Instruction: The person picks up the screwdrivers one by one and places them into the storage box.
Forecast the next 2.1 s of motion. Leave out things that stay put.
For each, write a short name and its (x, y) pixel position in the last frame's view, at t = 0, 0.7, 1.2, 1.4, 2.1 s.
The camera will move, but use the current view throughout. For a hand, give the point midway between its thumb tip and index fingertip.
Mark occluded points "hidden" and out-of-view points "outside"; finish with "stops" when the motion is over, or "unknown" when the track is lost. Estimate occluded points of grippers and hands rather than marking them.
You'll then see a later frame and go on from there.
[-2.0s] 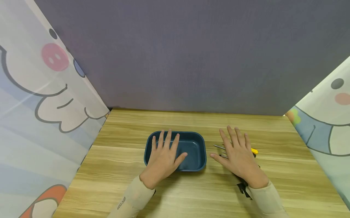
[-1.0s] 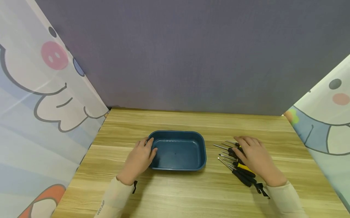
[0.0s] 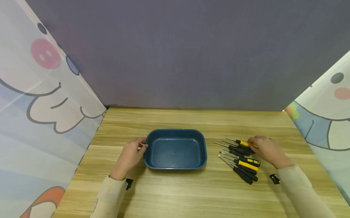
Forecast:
small yellow-handled screwdriver: (242, 143) (240, 141) (236, 137) (227, 133) (184, 132)
right hand: (251, 148) (251, 147) (250, 144) (242, 141) (197, 135)

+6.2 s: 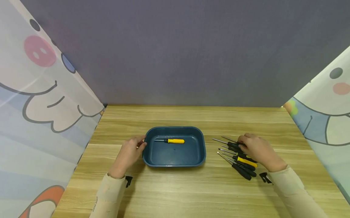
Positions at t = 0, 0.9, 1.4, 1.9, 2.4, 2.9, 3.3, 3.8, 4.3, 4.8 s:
thick black-handled screwdriver: (232, 145) (232, 144) (232, 144) (231, 141) (220, 136) (196, 132) (176, 136) (171, 139) (170, 141) (171, 144)
right hand: (242, 147) (241, 149) (240, 149) (238, 146) (227, 140) (202, 136) (183, 139) (175, 142) stops

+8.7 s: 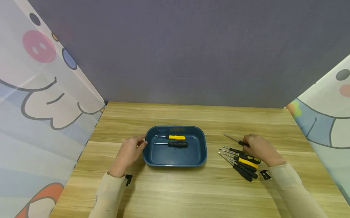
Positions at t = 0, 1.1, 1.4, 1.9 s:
slim black-handled screwdriver: (241, 143) (229, 137) (220, 135) (199, 132)
right hand: (248, 150) (234, 142) (226, 140) (203, 136)

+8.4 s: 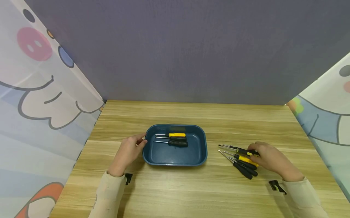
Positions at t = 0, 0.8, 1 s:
black screwdriver with yellow markings: (243, 151) (220, 134) (205, 131)
right hand: (251, 157) (229, 138) (213, 134)

